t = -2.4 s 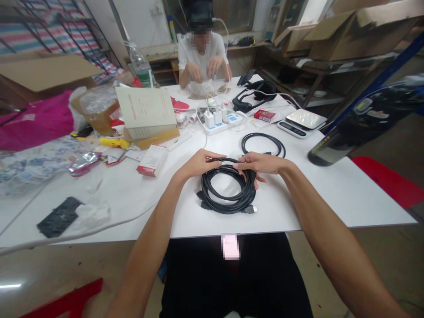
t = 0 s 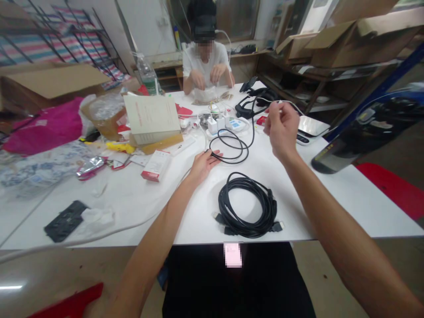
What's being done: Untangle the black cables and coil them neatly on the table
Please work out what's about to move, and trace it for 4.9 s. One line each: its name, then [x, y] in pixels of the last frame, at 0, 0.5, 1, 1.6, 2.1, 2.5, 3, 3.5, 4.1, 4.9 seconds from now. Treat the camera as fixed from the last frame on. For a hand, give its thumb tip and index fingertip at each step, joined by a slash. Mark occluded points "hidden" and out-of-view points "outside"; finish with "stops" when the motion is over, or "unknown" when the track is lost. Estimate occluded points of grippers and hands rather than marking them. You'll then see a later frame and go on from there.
thin black cable: [237, 141] [232, 132] [232, 134] [224, 147] [220, 146] [213, 147] [248, 142] [243, 197] [246, 181] [246, 185]
thick black cable coil: [247, 206] [247, 206] [247, 206] [247, 206] [247, 206] [247, 206] [247, 206] [247, 206] [245, 190] [247, 191]
left hand: [213, 150]/[214, 152] [201, 149]/[204, 145] [201, 149]/[204, 146] [203, 150]/[208, 147] [203, 148]/[208, 144] [194, 138]/[202, 143] [211, 159]/[228, 157] [230, 175]/[239, 168] [239, 175]/[242, 163] [216, 147]/[220, 149]

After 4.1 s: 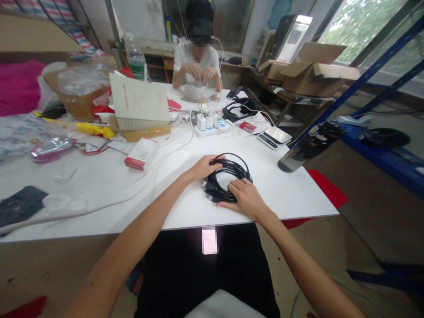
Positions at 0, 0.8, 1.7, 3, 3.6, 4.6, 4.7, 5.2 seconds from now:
thin black cable: [229, 174] [229, 178] [229, 178] [243, 146] [244, 147] [244, 145] [253, 134] [266, 103]
thick black cable coil: [228, 182] [230, 183] [230, 183] [245, 150] stops
left hand: [225, 167]/[227, 158] [207, 141]/[209, 143] [195, 138]/[195, 140] [198, 142]/[197, 141] [198, 141]/[197, 142] [197, 140]/[197, 141] [197, 140]/[197, 141] [211, 145]/[214, 150]
right hand: [218, 206]/[231, 196] [267, 187]/[273, 173] [220, 207]/[226, 190] [237, 159]/[245, 159] [238, 158]/[245, 158] [256, 141]/[252, 149] [269, 127]/[261, 137] [305, 78]/[282, 98]

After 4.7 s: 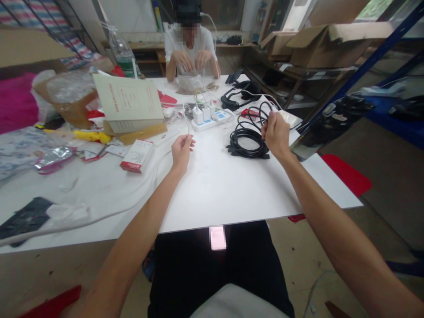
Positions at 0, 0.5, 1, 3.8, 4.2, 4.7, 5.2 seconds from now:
thin black cable: [255, 122] [264, 84] [236, 119] hidden [238, 169] [260, 174] [202, 186]
left hand: [192, 136]/[193, 138] [205, 141]/[210, 145] [221, 159]/[217, 146] [239, 255]/[255, 241] [177, 199]/[197, 199] [158, 204]/[180, 193] [189, 197]/[196, 196]
right hand: [272, 112]/[263, 125] [310, 37]/[282, 73] [249, 85]/[249, 104] unknown

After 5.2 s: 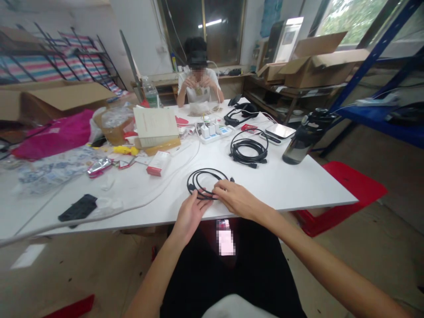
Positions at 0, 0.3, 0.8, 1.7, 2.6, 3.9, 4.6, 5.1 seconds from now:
thin black cable: [249, 144] [249, 144] [249, 144] [249, 144] [249, 144] [252, 142] [248, 118] [270, 100]
left hand: [199, 189]/[205, 190] [204, 187]/[194, 178] [214, 197]/[209, 184] [207, 191]/[204, 179] [207, 190]/[207, 182] [250, 162]/[249, 160] [257, 99]/[246, 110] [257, 58]/[242, 80]
right hand: [217, 197]/[215, 196] [212, 203]/[216, 198] [225, 246]/[220, 246] [241, 260]/[231, 258] [242, 261]/[229, 252] [240, 257]/[227, 248] [234, 248]/[227, 247] [249, 233]/[243, 228]

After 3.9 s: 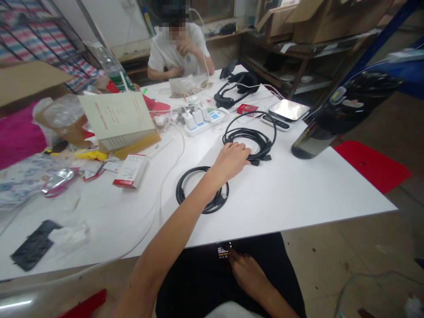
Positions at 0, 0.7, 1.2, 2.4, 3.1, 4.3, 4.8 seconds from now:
thin black cable: [250, 136] [242, 102] hidden [257, 232] [250, 231] [248, 224] [274, 217]
left hand: [248, 162]/[247, 158] [257, 65]/[238, 88] unknown
right hand: [239, 265]/[225, 254] [231, 262]/[224, 259] [249, 288]/[240, 272] [282, 242]/[278, 240] [274, 237]/[261, 233] [261, 255]/[255, 245] unknown

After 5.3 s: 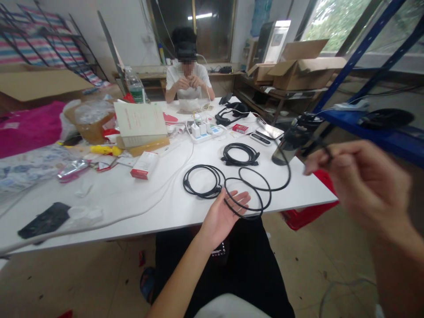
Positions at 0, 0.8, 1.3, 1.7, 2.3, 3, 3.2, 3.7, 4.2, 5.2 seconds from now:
thin black cable: [260, 184] [219, 169] [204, 178] stops
left hand: [225, 187]/[238, 193] [206, 170]/[202, 171] [189, 182]/[184, 170] [192, 179]/[185, 168] [177, 176]/[174, 171] [178, 176]/[176, 173] stops
right hand: [332, 164]/[315, 161] [222, 199]/[223, 195] [220, 209]/[213, 200] [234, 247]/[225, 241] [232, 250]/[225, 245] [229, 257]/[221, 255] [230, 257]/[221, 255] [229, 256]/[221, 254] [229, 255]/[217, 248] [228, 252]/[216, 243]

